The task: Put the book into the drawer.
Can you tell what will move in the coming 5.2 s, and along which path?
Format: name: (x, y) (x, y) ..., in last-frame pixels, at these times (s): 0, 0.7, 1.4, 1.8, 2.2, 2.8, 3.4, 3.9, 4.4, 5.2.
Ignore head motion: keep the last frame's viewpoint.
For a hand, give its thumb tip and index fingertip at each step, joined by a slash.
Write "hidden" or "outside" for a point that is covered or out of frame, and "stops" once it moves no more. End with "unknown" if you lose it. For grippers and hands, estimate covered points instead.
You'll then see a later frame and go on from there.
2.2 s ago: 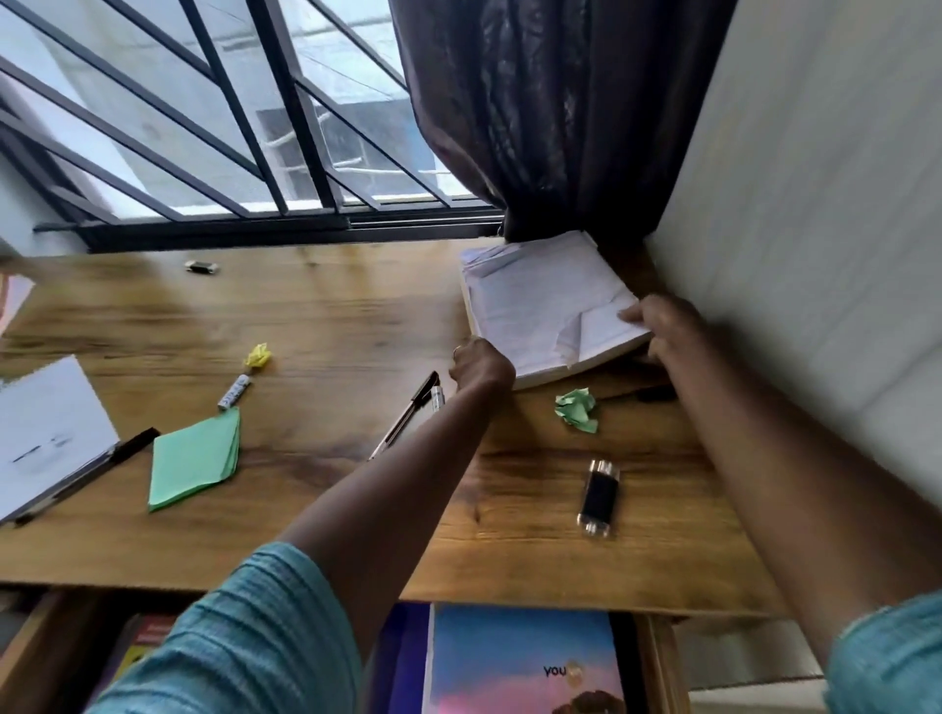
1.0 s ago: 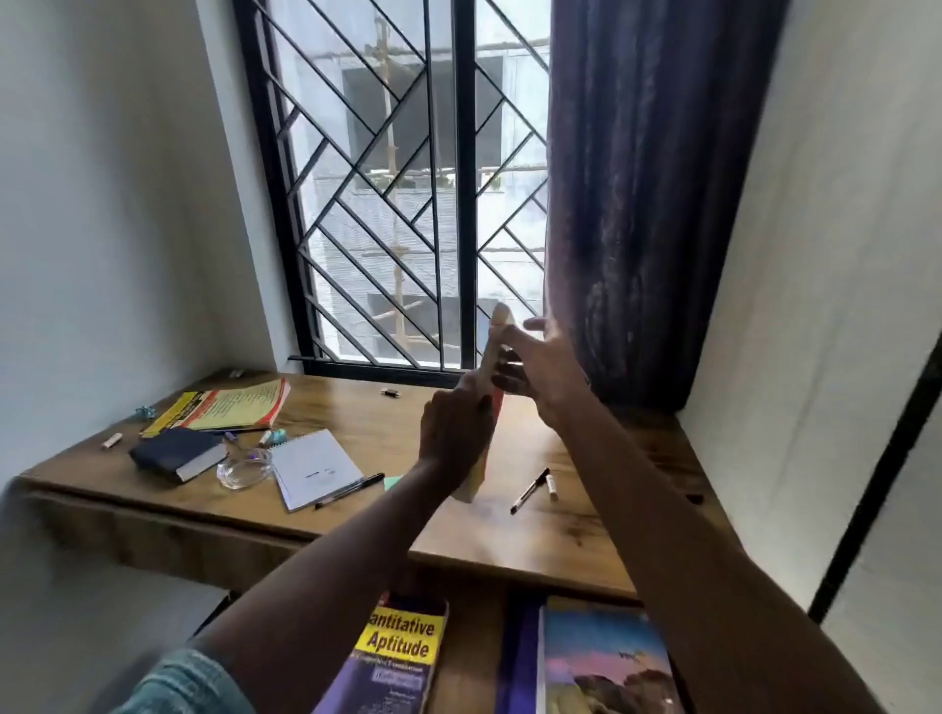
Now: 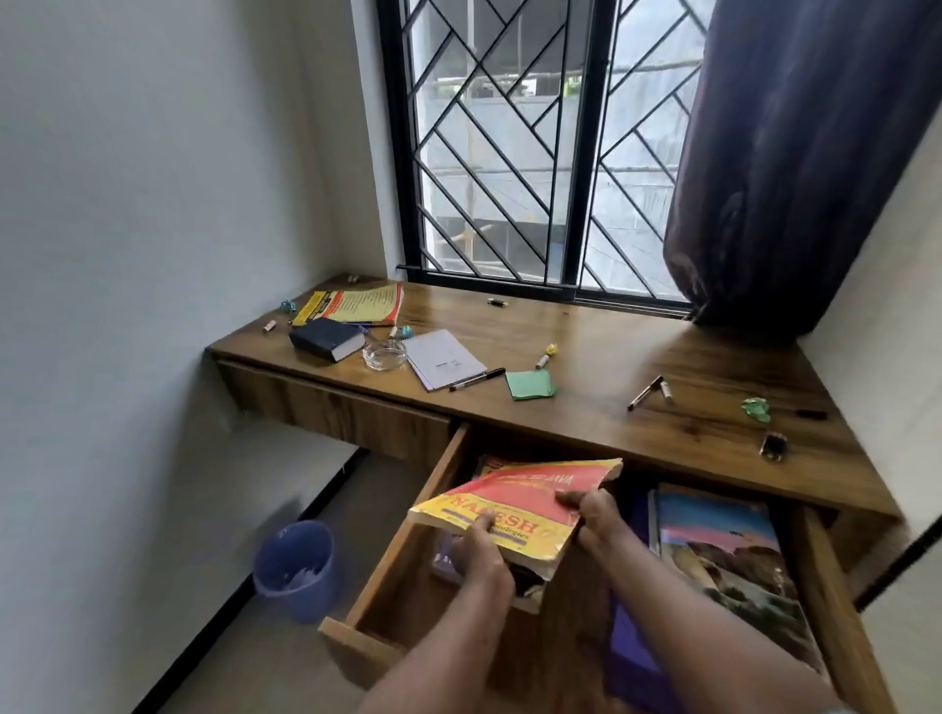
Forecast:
red and yellow Advanced Java book: (515, 508) (506, 521) (507, 517) (506, 517) (514, 500) (508, 481) stops
blue and yellow Core Java book: (353, 305) (353, 305) (353, 305) (353, 305) (353, 305) (353, 305) (353, 305) (361, 322) (367, 333) (367, 259)
left hand: (496, 513)/(490, 520) (474, 573)/(463, 579) (470, 554)/(459, 559) (466, 555)/(458, 557) (467, 514)/(470, 514) (315, 459)/(325, 433) (274, 365)/(286, 350) (298, 311)/(302, 307) (313, 329)/(315, 313) (319, 262)/(316, 245)
right hand: (554, 505)/(554, 491) (539, 523)/(547, 503) (538, 513)/(544, 502) (541, 509)/(560, 512) (518, 512)/(541, 477) (360, 435)/(394, 424) (324, 351)/(343, 353) (372, 302)/(382, 305) (367, 313)/(398, 310) (346, 221)/(346, 217)

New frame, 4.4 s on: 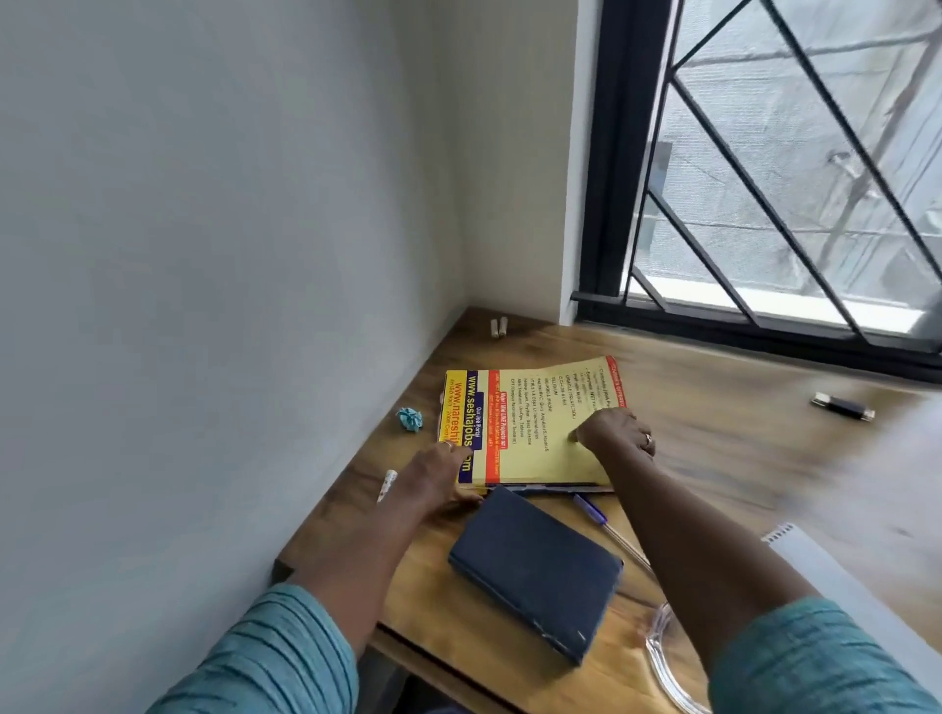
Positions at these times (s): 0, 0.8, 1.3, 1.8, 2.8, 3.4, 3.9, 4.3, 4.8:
blue and yellow Core Java book: (533, 424) (551, 312) (505, 335) outside outside outside outside outside outside
left hand: (477, 491)/(470, 442) (506, 381)/(490, 333) (367, 412)/(362, 382) outside unknown
right hand: (575, 440)/(632, 427) (581, 284)/(589, 278) (551, 175)/(566, 222) outside unknown

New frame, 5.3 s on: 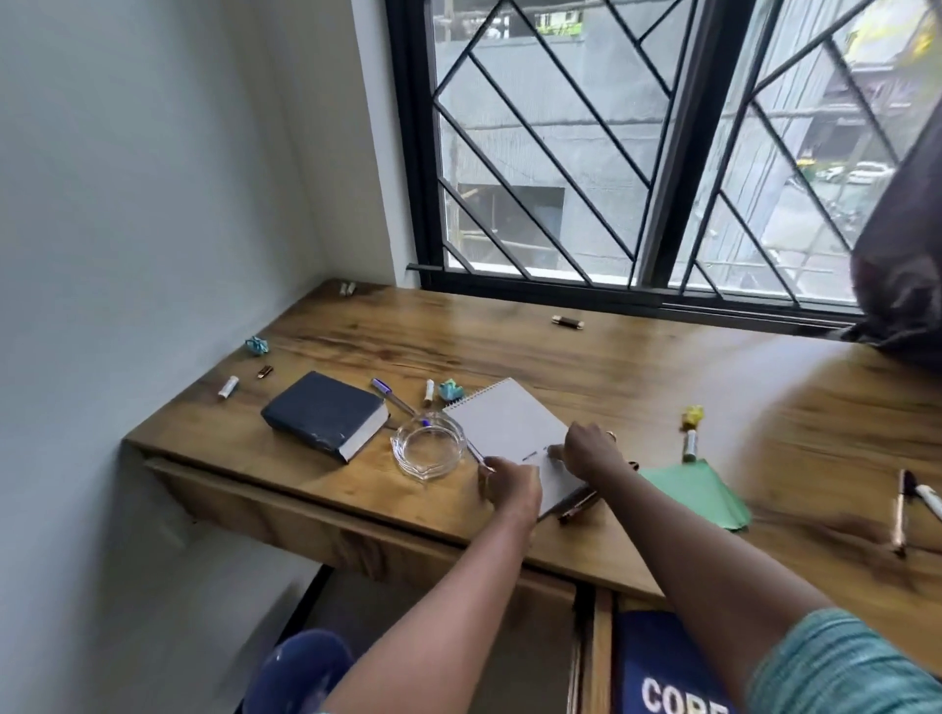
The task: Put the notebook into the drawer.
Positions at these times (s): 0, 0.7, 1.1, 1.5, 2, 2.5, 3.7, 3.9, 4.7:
spiral notepad with black cover and white back: (515, 439) (569, 395) (591, 332) (765, 495) outside outside outside outside outside
left hand: (522, 469)/(493, 468) (570, 425)/(560, 412) (672, 352)/(609, 349) (752, 506)/(728, 461) outside outside outside outside outside/(521, 705)
right hand: (551, 446)/(574, 437) (599, 389)/(602, 384) (665, 402)/(664, 381) (864, 539)/(866, 496) outside outside outside outside outside/(616, 683)

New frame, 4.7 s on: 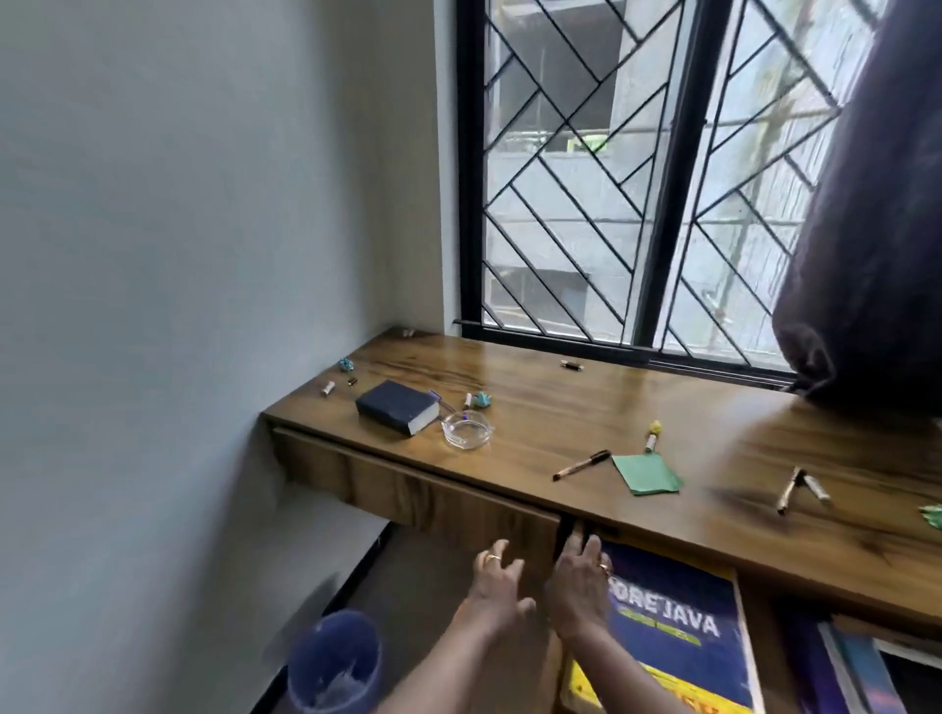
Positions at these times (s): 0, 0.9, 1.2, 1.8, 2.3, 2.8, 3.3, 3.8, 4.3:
thick dark blue notebook: (397, 408) (397, 408) (399, 403) (363, 425) (420, 485) outside outside outside outside
left hand: (533, 588)/(517, 551) (360, 409)/(345, 407) (375, 392)/(359, 403) (350, 412)/(348, 426) (386, 488)/(403, 460) outside/(676, 647) outside outside outside
right hand: (567, 569)/(573, 540) (392, 415)/(414, 422) (407, 403)/(432, 417) (379, 432)/(394, 440) (440, 454)/(421, 484) outside outside outside outside

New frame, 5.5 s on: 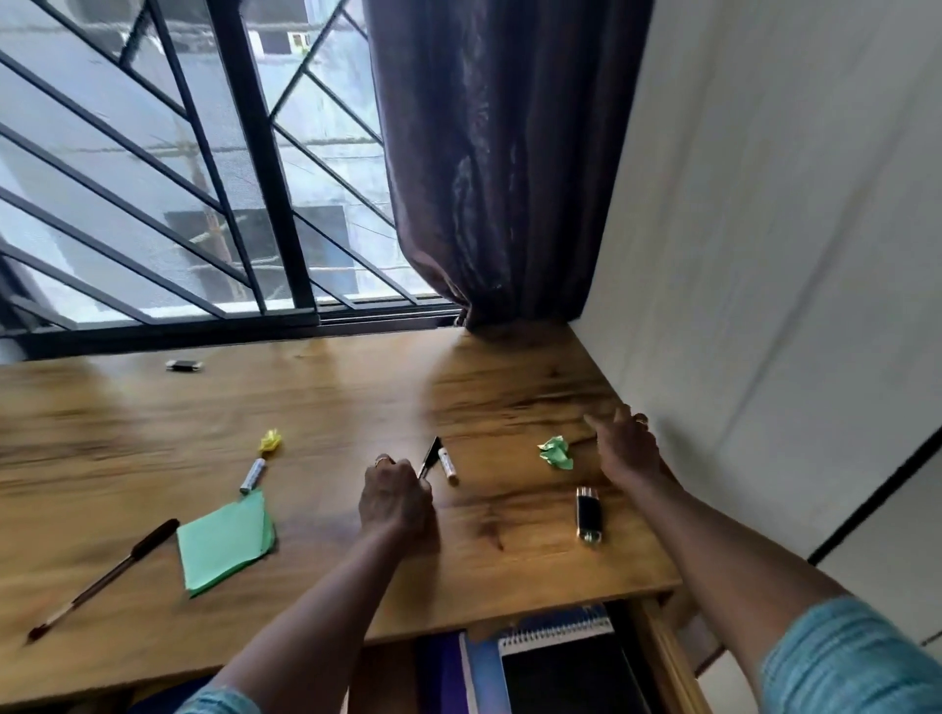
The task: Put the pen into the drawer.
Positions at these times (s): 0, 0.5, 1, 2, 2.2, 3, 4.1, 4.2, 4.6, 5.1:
black capped pen: (427, 464) (387, 464) outside outside outside outside stops
black capped pen: hidden (595, 434) (550, 609) outside outside outside stops
black capped pen: (106, 577) (106, 577) (106, 577) (106, 577) (106, 577) (106, 577) (104, 573) (141, 544) (101, 477) (79, 478)
left hand: (415, 480)/(404, 479) (382, 485)/(381, 498) outside outside outside outside outside outside outside outside
right hand: (595, 417)/(613, 413) (630, 435)/(629, 435) (593, 651)/(591, 630) outside outside outside (45, 605)/(88, 609) (98, 564)/(133, 576) (76, 498)/(95, 501) (57, 501)/(84, 506)

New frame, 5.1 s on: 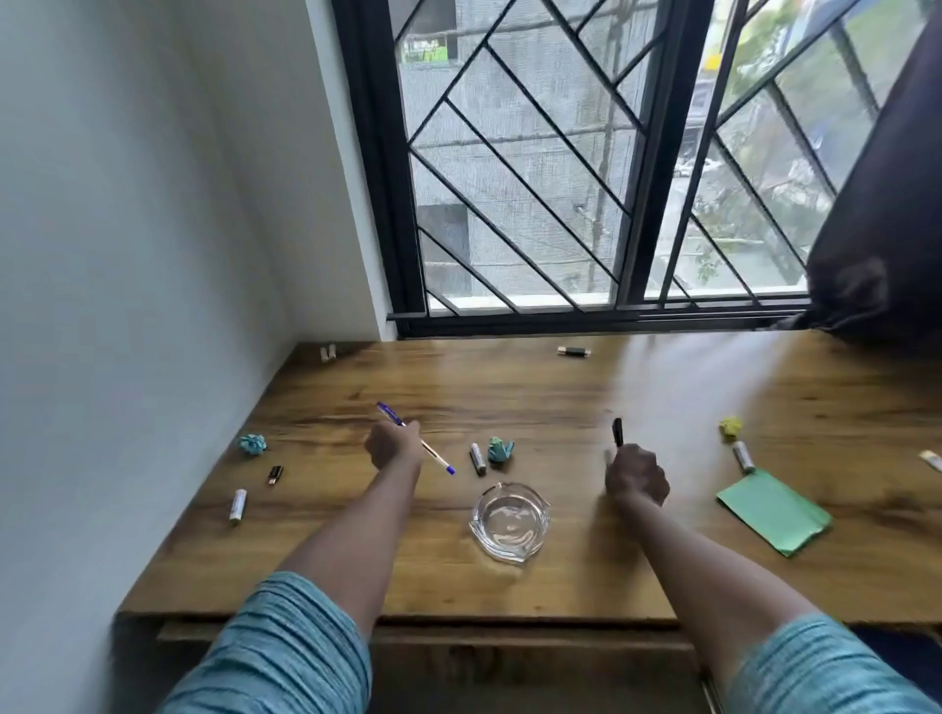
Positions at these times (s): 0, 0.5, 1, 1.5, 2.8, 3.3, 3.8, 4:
black capped pen: (618, 443) (766, 619) hidden hidden outside stops
blue capped pen: (417, 439) (581, 563) (873, 699) outside outside stops
wooden desk drawer: (890, 712) (890, 712) (890, 712) (890, 712) (890, 712) outside outside outside
left hand: (414, 429)/(408, 438) (580, 544)/(576, 535) (896, 708)/(871, 688) outside outside outside outside outside
right hand: (628, 461)/(628, 467) (769, 664)/(767, 649) outside outside outside outside outside outside

